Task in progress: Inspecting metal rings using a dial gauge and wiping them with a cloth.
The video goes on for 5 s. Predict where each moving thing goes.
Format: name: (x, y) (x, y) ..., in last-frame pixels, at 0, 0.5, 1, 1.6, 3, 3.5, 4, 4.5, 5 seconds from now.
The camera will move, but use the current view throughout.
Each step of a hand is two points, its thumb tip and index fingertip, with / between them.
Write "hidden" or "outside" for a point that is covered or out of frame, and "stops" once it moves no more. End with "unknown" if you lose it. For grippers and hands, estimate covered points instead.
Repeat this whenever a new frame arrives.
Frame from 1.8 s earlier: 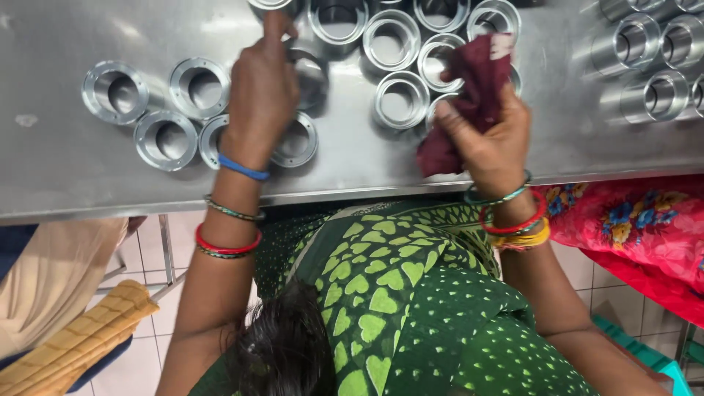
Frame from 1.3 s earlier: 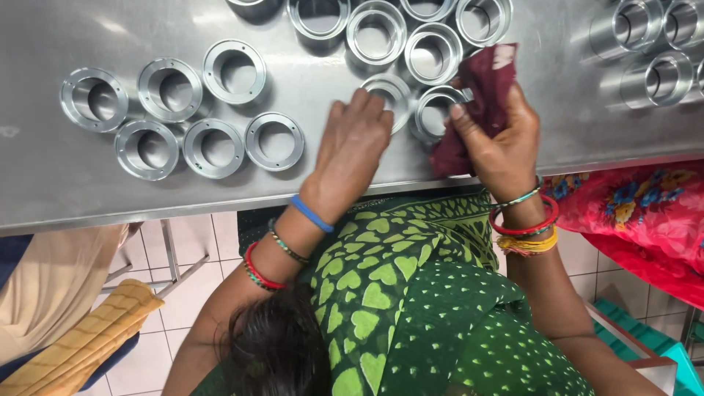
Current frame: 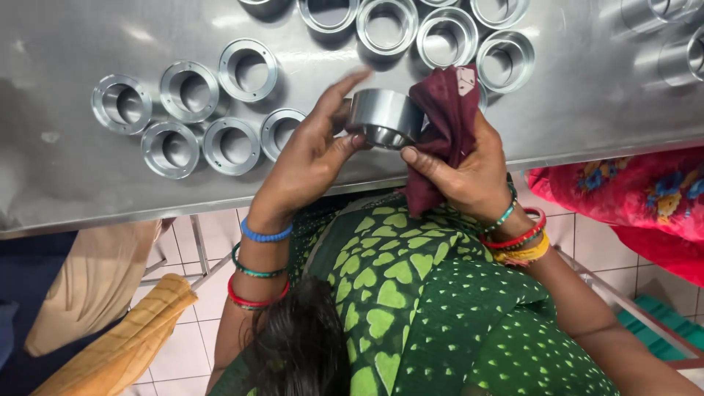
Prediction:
maroon cloth: (442, 126) (527, 100) (549, 96) (436, 122) (458, 153) (422, 159) (404, 167) (407, 168) (372, 142)
metal ring: (121, 105) (121, 105) (121, 105) (121, 105) (121, 105) (64, 148) outside outside hidden
metal ring: (189, 91) (189, 91) (189, 91) (189, 91) (189, 91) (132, 125) (61, 118) outside outside
metal ring: (171, 148) (171, 148) (171, 148) (171, 148) (171, 148) (72, 213) outside outside outside
metal ring: (232, 145) (232, 145) (232, 145) (232, 145) (232, 145) (124, 184) (15, 182) outside outside
metal ring: (286, 134) (286, 134) (286, 134) (286, 134) (243, 176) (177, 177) (104, 168) (34, 159) (34, 159)
metal ring: (248, 69) (248, 69) (248, 69) (248, 69) (248, 69) (164, 79) outside outside hidden
metal ring: (385, 117) (339, 112) (328, 109) (328, 109) (300, 132) (204, 130) (62, 88) (0, 51) (0, 51)
metal ring: (451, 104) (451, 104) (431, 122) (421, 151) (343, 174) (236, 182) (118, 129) (43, 102) (43, 102)
metal ring: (264, 3) (264, 3) (264, 3) (264, 3) (264, 3) (264, 3) (264, 3) (264, 3) (309, 135)
left hand: (369, 142)/(366, 76) (318, 100)/(335, 77) (428, 152)/(434, 139) (431, 179)/(428, 159) (335, 163)/(304, 122) (234, 169)/(210, 137) (114, 120)/(78, 100) (167, 90)/(145, 18) (320, 152)/(313, 141)
right hand: (407, 153)/(424, 96) (494, 109)/(514, 72) (518, 106)/(536, 78) (431, 150)/(422, 113) (438, 150)/(445, 125) (410, 162)/(408, 139) (392, 172)/(388, 152) (397, 173)/(394, 148) (367, 172)/(364, 152)

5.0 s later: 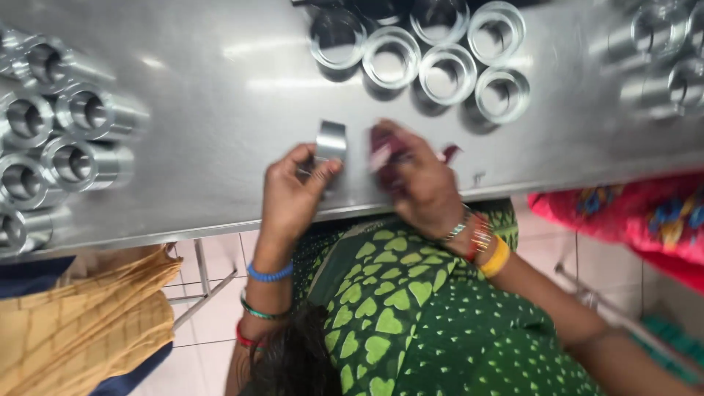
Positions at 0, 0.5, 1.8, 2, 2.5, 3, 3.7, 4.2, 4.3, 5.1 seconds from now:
maroon cloth: (391, 156) (383, 167) (447, 149) (427, 149) (391, 160) (409, 171) (419, 154) (453, 154) (443, 159) (409, 138)
metal ring: (329, 148) (374, 184) (220, 154) (212, 133) stops
metal ring: (337, 38) (337, 38) (337, 38) (344, 38) (388, 179) (400, 163) (351, 146) (272, 152) stops
left hand: (339, 165)/(332, 155) (394, 212)/(393, 186) (279, 125)/(286, 102) (328, 92)/(346, 60) (387, 204)/(380, 183) (404, 207)/(400, 187) (349, 151)/(340, 101) (327, 81)/(350, 36) (341, 59)/(356, 23) (408, 196)/(403, 182)
right hand: (385, 184)/(383, 165) (387, 185)/(377, 162) (428, 153)/(433, 122) (411, 159)/(415, 124) (384, 180)/(378, 147) (399, 166)/(385, 147) (393, 177)/(401, 136) (435, 161)/(438, 134) (426, 169)/(429, 139) (404, 173)/(394, 143)

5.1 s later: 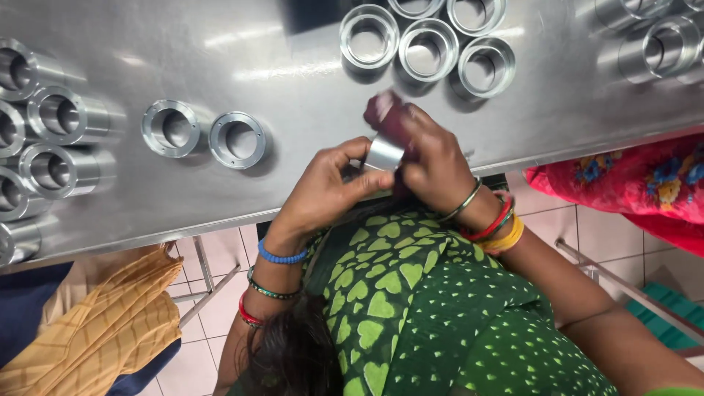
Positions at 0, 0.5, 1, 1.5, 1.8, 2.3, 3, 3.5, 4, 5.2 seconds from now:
maroon cloth: (391, 123) (420, 120) (426, 120) (445, 119) (379, 148) (402, 139) (414, 138) (435, 139) (395, 143) (415, 143)
metal ring: (382, 155) (370, 132) (307, 106) (219, 73) stops
metal ring: (368, 36) (368, 36) (368, 36) (364, 74) (353, 152) (387, 162) (353, 127) (257, 117) stops
metal ring: outside outside outside outside outside outside outside outside (364, 128) (363, 128)
left hand: (392, 183)/(387, 169) (368, 166)/(368, 132) (288, 94)/(291, 63) (364, 104)/(374, 81) (372, 156)/(372, 142) (402, 193)/(403, 168) (341, 128)/(332, 80) (323, 75)/(340, 42) (376, 157)/(368, 132) (359, 135)/(348, 78)
right hand: (389, 159)/(376, 129) (398, 146)/(406, 98) (401, 139)/(410, 99) (424, 132)/(433, 96) (384, 164)/(385, 144) (411, 159)/(398, 124) (388, 159)/(398, 112) (414, 146)/(416, 112) (390, 158)/(391, 143) (389, 163)/(397, 116)

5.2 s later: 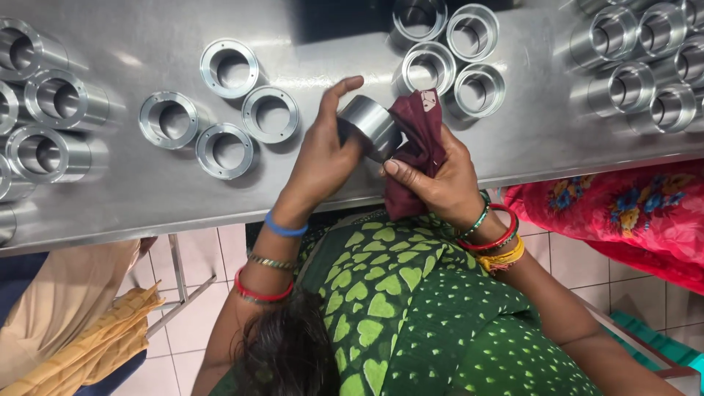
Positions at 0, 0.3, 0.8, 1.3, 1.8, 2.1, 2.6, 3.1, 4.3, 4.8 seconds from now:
maroon cloth: (416, 145) (473, 127) (472, 122) (412, 142) (429, 127) (434, 124) (477, 127) (468, 128) (462, 135) (510, 130)
metal ring: (370, 126) (340, 148) (296, 154) stops
metal ring: (428, 68) (428, 68) (416, 98) (414, 144) (409, 137) (389, 104) (310, 76) (295, 80) stops
metal ring: (419, 18) (419, 18) (419, 18) (419, 18) (419, 18) (419, 18) (419, 18) (411, 56) (409, 123) (341, 126)
left hand: (361, 134)/(355, 78) (332, 131)/(352, 114) (407, 133)/(413, 115) (401, 183)/(401, 158) (408, 182)/(400, 149) (382, 127)/(376, 56) (306, 76)/(322, 57) (404, 100)/(403, 83) (395, 149)/(400, 104) (345, 115)/(356, 105)
right hand: (391, 163)/(400, 118) (452, 132)/(464, 101) (452, 131)/(465, 101) (402, 151)/(392, 119) (419, 148)/(417, 113) (405, 146)/(423, 100) (458, 134)/(468, 103) (452, 135)/(466, 112) (428, 155)/(445, 107) (489, 131)/(507, 100)

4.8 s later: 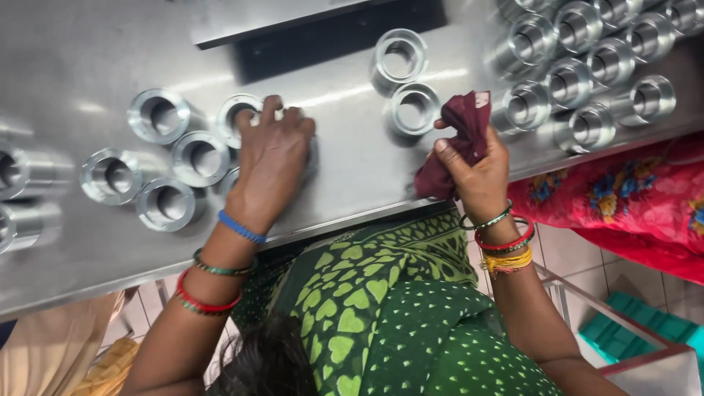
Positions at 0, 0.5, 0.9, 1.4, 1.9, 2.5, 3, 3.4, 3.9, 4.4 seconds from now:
maroon cloth: (456, 141) (475, 136) (370, 158) (387, 159) (413, 135) (444, 134) (391, 164) (383, 188) (367, 134) (417, 106)
metal ring: (415, 109) (394, 135) (362, 174) (365, 164) (355, 99) (297, 104) stops
metal ring: (400, 56) (400, 56) (400, 56) (400, 56) (400, 56) (399, 86) (383, 163) (375, 167) (342, 149) (342, 157)
left hand: (294, 144)/(304, 132) (398, 166)/(401, 147) (364, 210)/(360, 189) (374, 205)/(361, 178) (333, 95)/(339, 62) (394, 121)/(398, 104) (379, 198)/(380, 179) (375, 209)/(372, 189) (250, 198)/(253, 180) (182, 216)/(177, 205)
right hand: (436, 144)/(449, 112) (452, 141)/(465, 115) (361, 176)/(355, 155) (380, 170)/(370, 141) (393, 149)/(402, 115) (428, 141)/(434, 118) (387, 171)/(375, 139) (382, 172)/(368, 151) (359, 133)/(361, 117) (401, 100)/(405, 85)

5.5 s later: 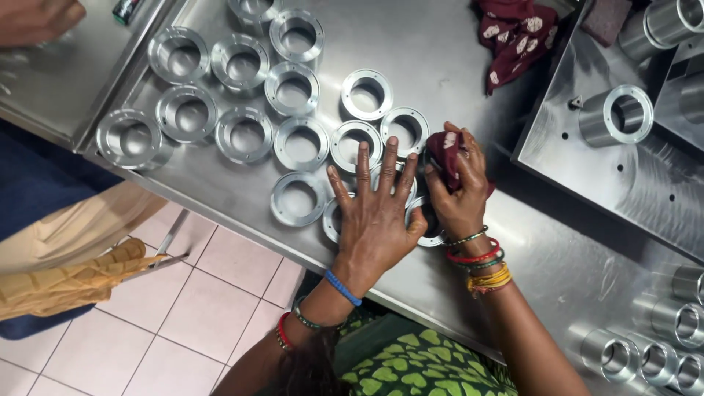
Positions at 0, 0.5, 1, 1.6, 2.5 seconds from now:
maroon cloth: (445, 160) (372, 110) (357, 88) (559, 348) (522, 292)
metal ring: (300, 143) (277, 136) (242, 125) hidden hidden
metal ring: (297, 199) (241, 204) (228, 228) hidden hidden
metal ring: (366, 95) (340, 24) outside outside hidden
metal ring: (356, 146) (336, 77) (344, 39) (344, 39) hidden
metal ring: (404, 131) (383, 62) (388, 42) (388, 42) hidden
metal ring: (392, 183) (331, 130) (293, 98) hidden hidden
metal ring: hidden hidden (344, 92) (391, 93) hidden
metal ring: (426, 222) (357, 181) (317, 148) (347, 141) hidden
left hand: (419, 212)/(413, 155) (346, 162)/(343, 114) (300, 139)/(300, 103) (341, 132)/(342, 106) (528, 271)/(549, 267)
right hand: (430, 169)/(438, 145) (354, 121)/(364, 93) (346, 107)/(359, 80) (562, 332)/(556, 311) outside

